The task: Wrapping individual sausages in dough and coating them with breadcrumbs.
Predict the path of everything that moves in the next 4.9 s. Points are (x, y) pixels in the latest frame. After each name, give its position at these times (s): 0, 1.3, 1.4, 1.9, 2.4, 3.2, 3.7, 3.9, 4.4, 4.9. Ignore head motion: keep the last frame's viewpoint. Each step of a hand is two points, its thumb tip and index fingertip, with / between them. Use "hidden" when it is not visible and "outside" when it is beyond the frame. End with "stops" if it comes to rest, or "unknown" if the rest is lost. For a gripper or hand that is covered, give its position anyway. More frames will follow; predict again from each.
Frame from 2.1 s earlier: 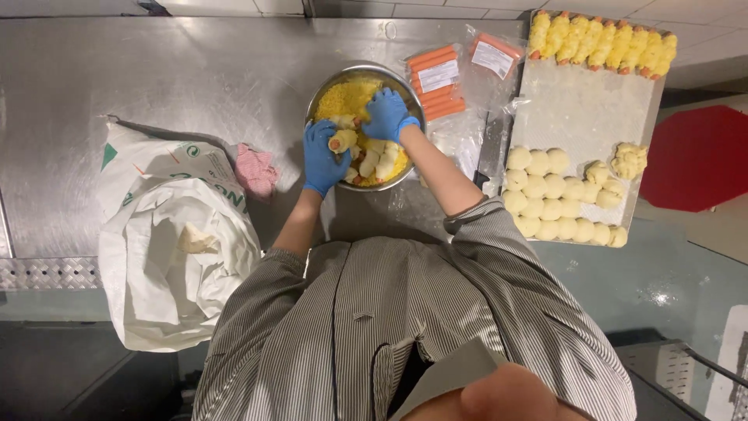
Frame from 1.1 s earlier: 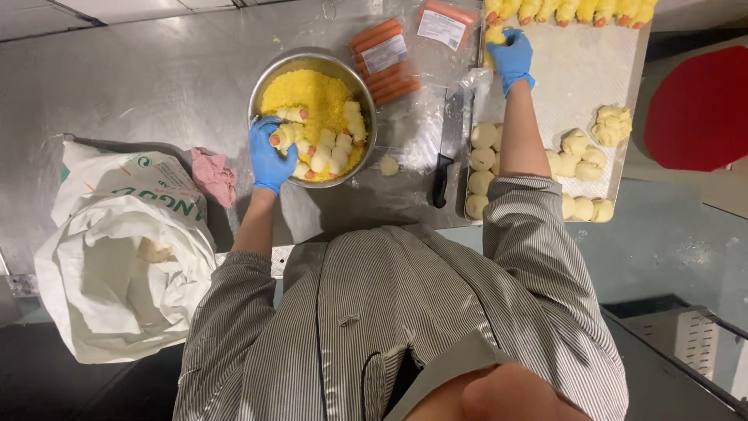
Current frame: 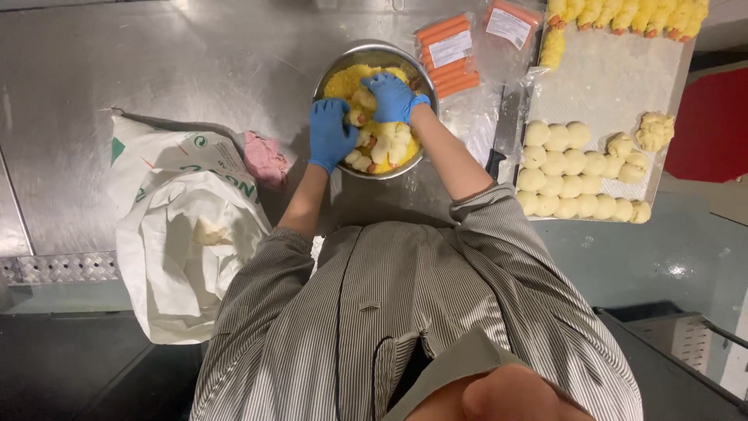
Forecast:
dough-wrapped sausage: (366, 99) (557, 56) (563, 51) (568, 55) stops
dough-wrapped sausage: hidden (356, 104) (362, 103) (359, 86) (359, 104) (603, 42) (587, 53) stops
dough-wrapped sausage: (420, 121) (420, 121) (420, 121) (420, 121) (420, 121) (420, 121) (420, 121) (420, 121) (380, 101) (369, 100)
left hand: (349, 124)/(346, 111) (358, 114)/(362, 89) (359, 112)/(365, 83) (347, 133)/(341, 113) (341, 129)/(329, 105) (346, 130)/(340, 109) (344, 133)/(338, 114) stops
right hand: (372, 116)/(360, 80) (561, 56)/(576, 45) (552, 56)/(574, 42) (358, 117)/(356, 75) (357, 117)/(363, 92) (596, 40)/(617, 32) (572, 52)/(603, 38) (456, 83)/(453, 83) (382, 109)/(376, 84) (364, 109)/(374, 82)

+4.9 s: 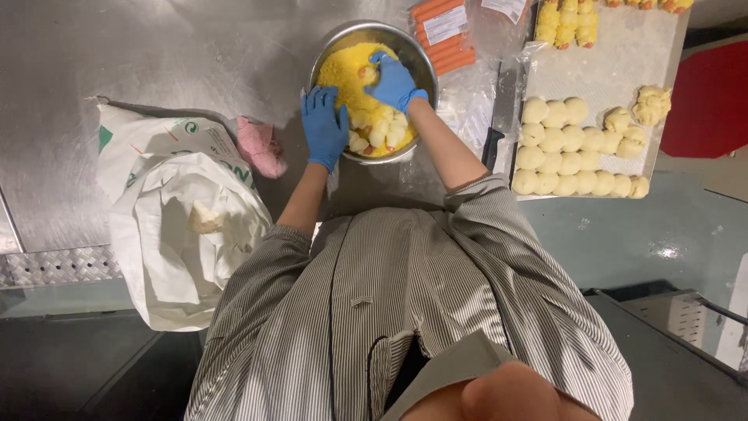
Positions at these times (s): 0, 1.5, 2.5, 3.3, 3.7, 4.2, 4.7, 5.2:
dough-wrapped sausage: (369, 75) (601, 29) (598, 40) stops
dough-wrapped sausage: (379, 131) (379, 131) (383, 131) (368, 75) (371, 87) (373, 96) (613, 24) (613, 44)
left hand: (344, 109)/(336, 92) (352, 109)/(347, 91) (347, 112)/(338, 92) (345, 111)/(335, 92) (341, 112)/(333, 94) (348, 113)/(348, 99) (367, 95)/(359, 79) (351, 116)/(342, 99)
right hand: (363, 87)/(372, 59) (592, 29)/(608, 24) (378, 137)/(382, 111) (357, 103)/(370, 55) (359, 99)/(367, 80) (377, 109)/(377, 88) (602, 24)/(620, 19) (514, 48)/(509, 48)

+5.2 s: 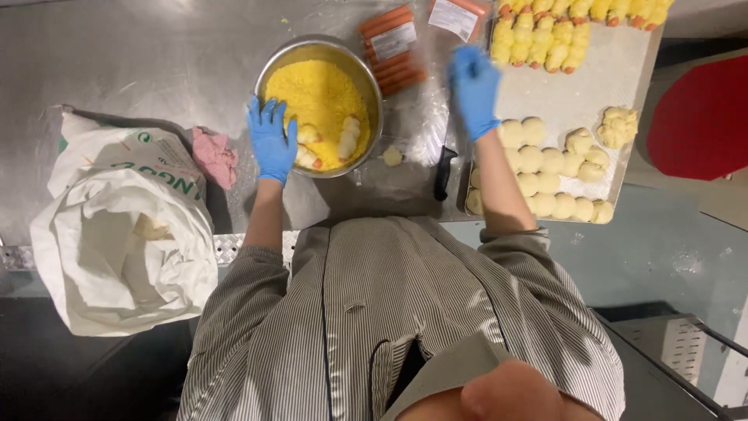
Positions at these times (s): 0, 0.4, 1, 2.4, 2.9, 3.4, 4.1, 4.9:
dough-wrapped sausage: (348, 138) (340, 123) (319, 94) (595, 51) (587, 61) stops
dough-wrapped sausage: (307, 134) (307, 134) (307, 134) (307, 134) (307, 134) (299, 122) (318, 103) (327, 106)
left hand: (294, 122)/(284, 104) (288, 120)/(284, 106) (291, 122)/(278, 103) (298, 126)/(289, 110) (284, 124)/(281, 113) (278, 124)/(272, 108) (280, 124)/(275, 110) (315, 124)/(302, 101)
right hand: (459, 56)/(455, 56) (335, 122)/(345, 79) (312, 110)/(327, 72) (591, 50)/(607, 38) (348, 118)/(344, 84) (303, 133)/(297, 106) (309, 118)/(321, 85) (331, 117)/(335, 91)

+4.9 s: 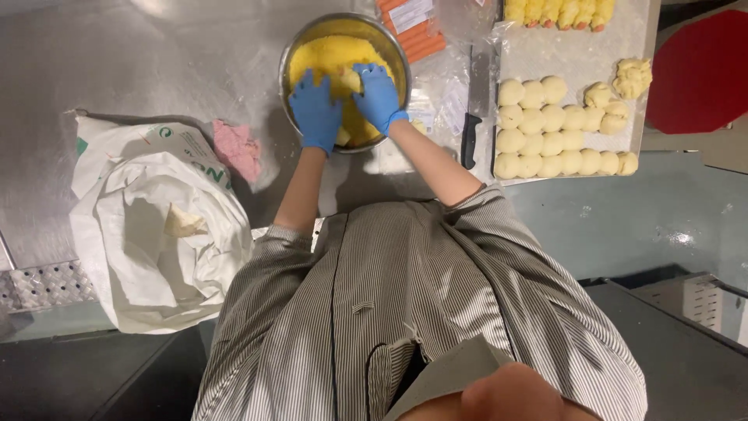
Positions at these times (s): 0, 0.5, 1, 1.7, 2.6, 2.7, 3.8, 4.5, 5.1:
dough-wrapped sausage: (352, 80) hidden hidden hidden hidden hidden (617, 7) stops
dough-wrapped sausage: (342, 137) (324, 72) (342, 76) (345, 88) (351, 78) (352, 87) (614, 28) hidden hidden
left hand: (342, 98)/(329, 75) (331, 94)/(311, 62) (345, 97)/(324, 75) (344, 100)/(335, 78) (333, 92)/(329, 76) (333, 91)/(329, 76) (347, 95)/(346, 89) (308, 87)/(308, 79) (317, 90)/(305, 79)
right hand: (355, 91)/(359, 63) outside unknown

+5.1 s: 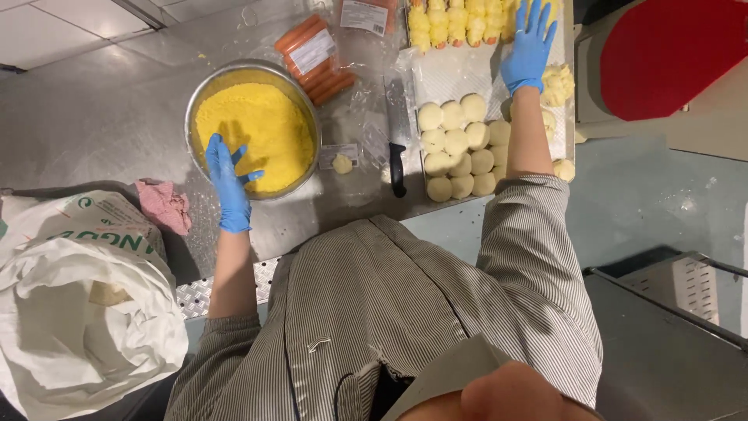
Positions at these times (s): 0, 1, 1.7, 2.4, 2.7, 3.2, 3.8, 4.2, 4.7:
dough ball: (473, 108) (473, 108) (473, 108) (472, 114) (491, 99) (328, 84) (129, 289) (128, 266) (41, 343)
left hand: (222, 145)/(216, 131) (155, 169)/(189, 133) (195, 193)/(226, 160) (278, 188)/(296, 187) (256, 211)/(275, 200) (149, 271)/(161, 256) (126, 274)/(122, 268) (129, 263)/(103, 260) (78, 349)/(73, 331)
right hand: (511, 46)/(525, 3) (382, 67)/(380, 36) (256, 171)/(247, 145) (474, 119)/(474, 96) (488, 101)/(495, 91) (349, 90)/(333, 68) (137, 271)/(123, 275) (135, 252)/(118, 252) (58, 339)/(22, 341)

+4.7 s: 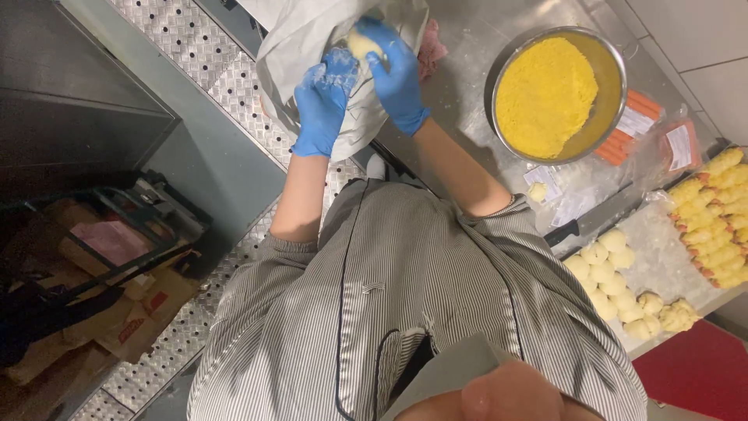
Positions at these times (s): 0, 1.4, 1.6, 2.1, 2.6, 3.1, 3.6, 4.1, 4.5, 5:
dough ball: (365, 44) (344, 36) (343, 30) (347, 32) (400, 36) (383, 39) (480, 74) (631, 169) (667, 217) (663, 239)
left hand: (321, 66)/(334, 52) (300, 41)/(314, 37) (301, 31)/(325, 10) (316, 27)/(342, 12) (364, 55)/(363, 36) (355, 46)/(358, 16) (466, 73)/(473, 49) (613, 164)/(636, 144) (645, 195)/(661, 184) (645, 213)/(657, 209)
right hand: (371, 57)/(363, 27) (367, 47)/(352, 21) (368, 46)/(361, 14) (372, 45)/(358, 19) (415, 47)/(407, 22) (398, 48)/(389, 23) (479, 79)/(479, 54) (617, 175)/(626, 156) (670, 233)/(677, 217) (647, 249)/(671, 236)

